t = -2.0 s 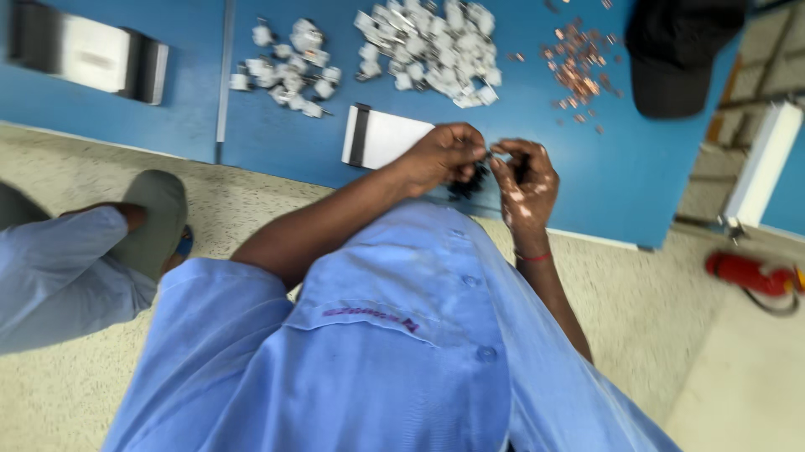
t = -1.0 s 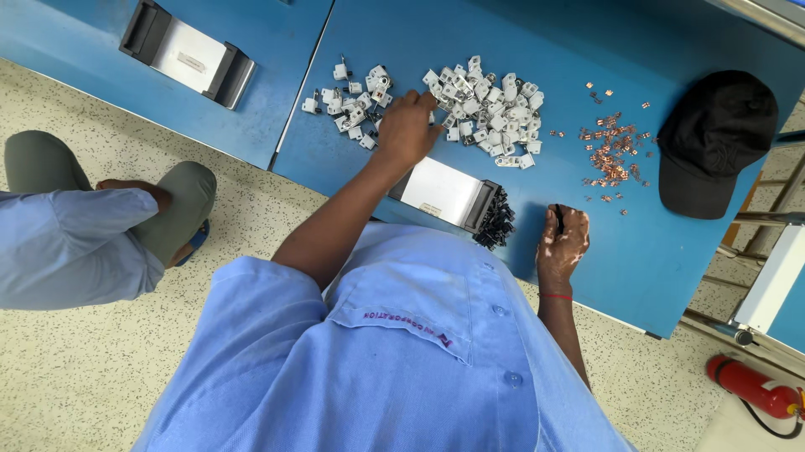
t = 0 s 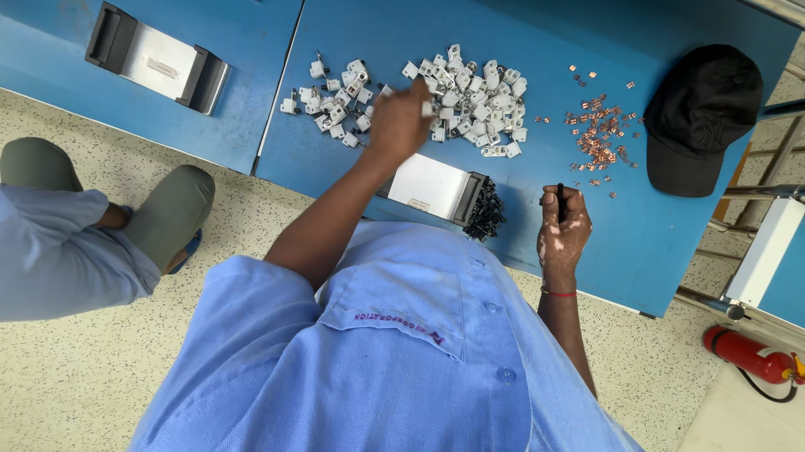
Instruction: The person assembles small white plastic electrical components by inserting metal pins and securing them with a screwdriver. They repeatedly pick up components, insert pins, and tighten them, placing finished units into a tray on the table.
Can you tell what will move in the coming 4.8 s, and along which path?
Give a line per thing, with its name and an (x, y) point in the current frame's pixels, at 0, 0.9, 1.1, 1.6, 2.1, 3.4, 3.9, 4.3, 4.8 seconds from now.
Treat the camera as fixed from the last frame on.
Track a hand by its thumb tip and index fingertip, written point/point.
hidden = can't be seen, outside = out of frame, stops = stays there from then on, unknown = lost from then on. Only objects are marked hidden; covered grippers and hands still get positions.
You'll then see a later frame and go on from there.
black tweezers: (561, 203) (526, 197) (540, 188) (554, 193) (590, 192) (540, 208) (526, 211) (528, 215) (522, 204)
white plastic component: (428, 109) (503, 189) (499, 187) (500, 192) (386, 104) hidden hidden hidden hidden
left hand: (434, 121)/(426, 102) (499, 200)/(504, 188) (500, 196)/(505, 181) (500, 201)/(507, 188) (390, 114)/(389, 100) (507, 199)/(511, 195) (496, 200)/(496, 197) (495, 203)/(495, 200) (440, 124)/(430, 104)
right hand: (546, 192)/(548, 193) (506, 193)/(515, 181) (532, 188)/(526, 181) (555, 193)/(554, 190) (580, 184)/(574, 185) (530, 205)/(534, 203) (504, 204)/(519, 198) (509, 206)/(522, 200) (513, 197)/(521, 201)

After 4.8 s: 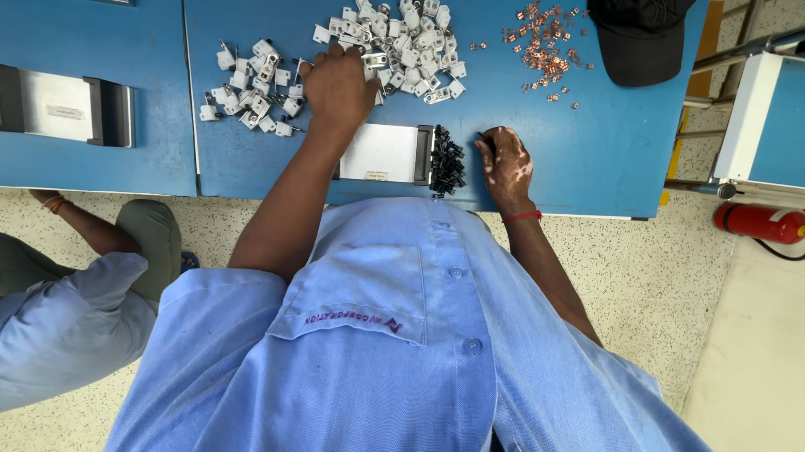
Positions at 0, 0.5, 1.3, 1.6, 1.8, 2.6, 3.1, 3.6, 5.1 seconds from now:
black tweezers: (488, 142) (499, 136) (522, 126) (514, 132) (531, 124) (573, 102) (545, 135) (511, 154) (511, 150)
white plastic component: hidden (445, 128) (466, 139) (468, 139) (468, 137) (257, 67) hidden hidden hidden
white plastic component: (436, 95) (436, 95) (436, 95) (436, 95) (436, 95) (436, 95) (436, 95) (436, 95) (458, 124)
left hand: (373, 83)/(355, 65) (442, 136)/(439, 124) (460, 149)/(464, 131) (462, 148)/(467, 130) (459, 147)/(468, 128) (283, 73)/(271, 54) (437, 149)/(442, 148) (458, 136)/(456, 132) (456, 131)/(453, 117)
right hand: (477, 138)/(487, 138) (476, 128)/(484, 124) (525, 127)/(529, 122) (513, 134)/(517, 128) (501, 138)/(506, 133) (560, 101)/(566, 105) (524, 135)/(533, 137) (484, 152)/(490, 149) (485, 143)/(494, 134)

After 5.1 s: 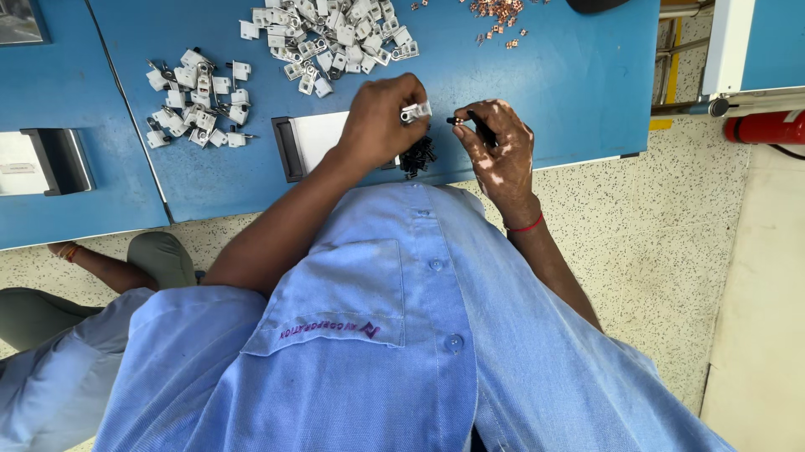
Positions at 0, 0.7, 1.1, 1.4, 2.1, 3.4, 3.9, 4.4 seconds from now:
black tweezers: (482, 129) (505, 113) (486, 124) (520, 91) (530, 70) (474, 121) (498, 117) hidden
white plastic component: (416, 112) (428, 124) (429, 126) (364, 106) hidden hidden hidden hidden
white plastic component: (405, 51) (405, 51) (405, 51) (405, 51) (405, 51) (405, 51) (424, 70) (434, 121)
small black pin: hidden hidden hidden hidden hidden (451, 128) (471, 111) hidden
left hand: (424, 116)/(418, 102) (440, 133)/(437, 117) (443, 138)/(446, 116) (373, 117)/(377, 98) (418, 126)/(423, 123) (428, 92)/(419, 85) (419, 82)/(417, 65) (437, 134)/(437, 115)
right hand: (453, 127)/(460, 115) (509, 112)/(509, 107) (481, 123)/(481, 118) (513, 83)/(508, 79) (522, 70)/(518, 75) (449, 130)/(454, 126) (467, 113)/(474, 107) (446, 122)/(455, 101)

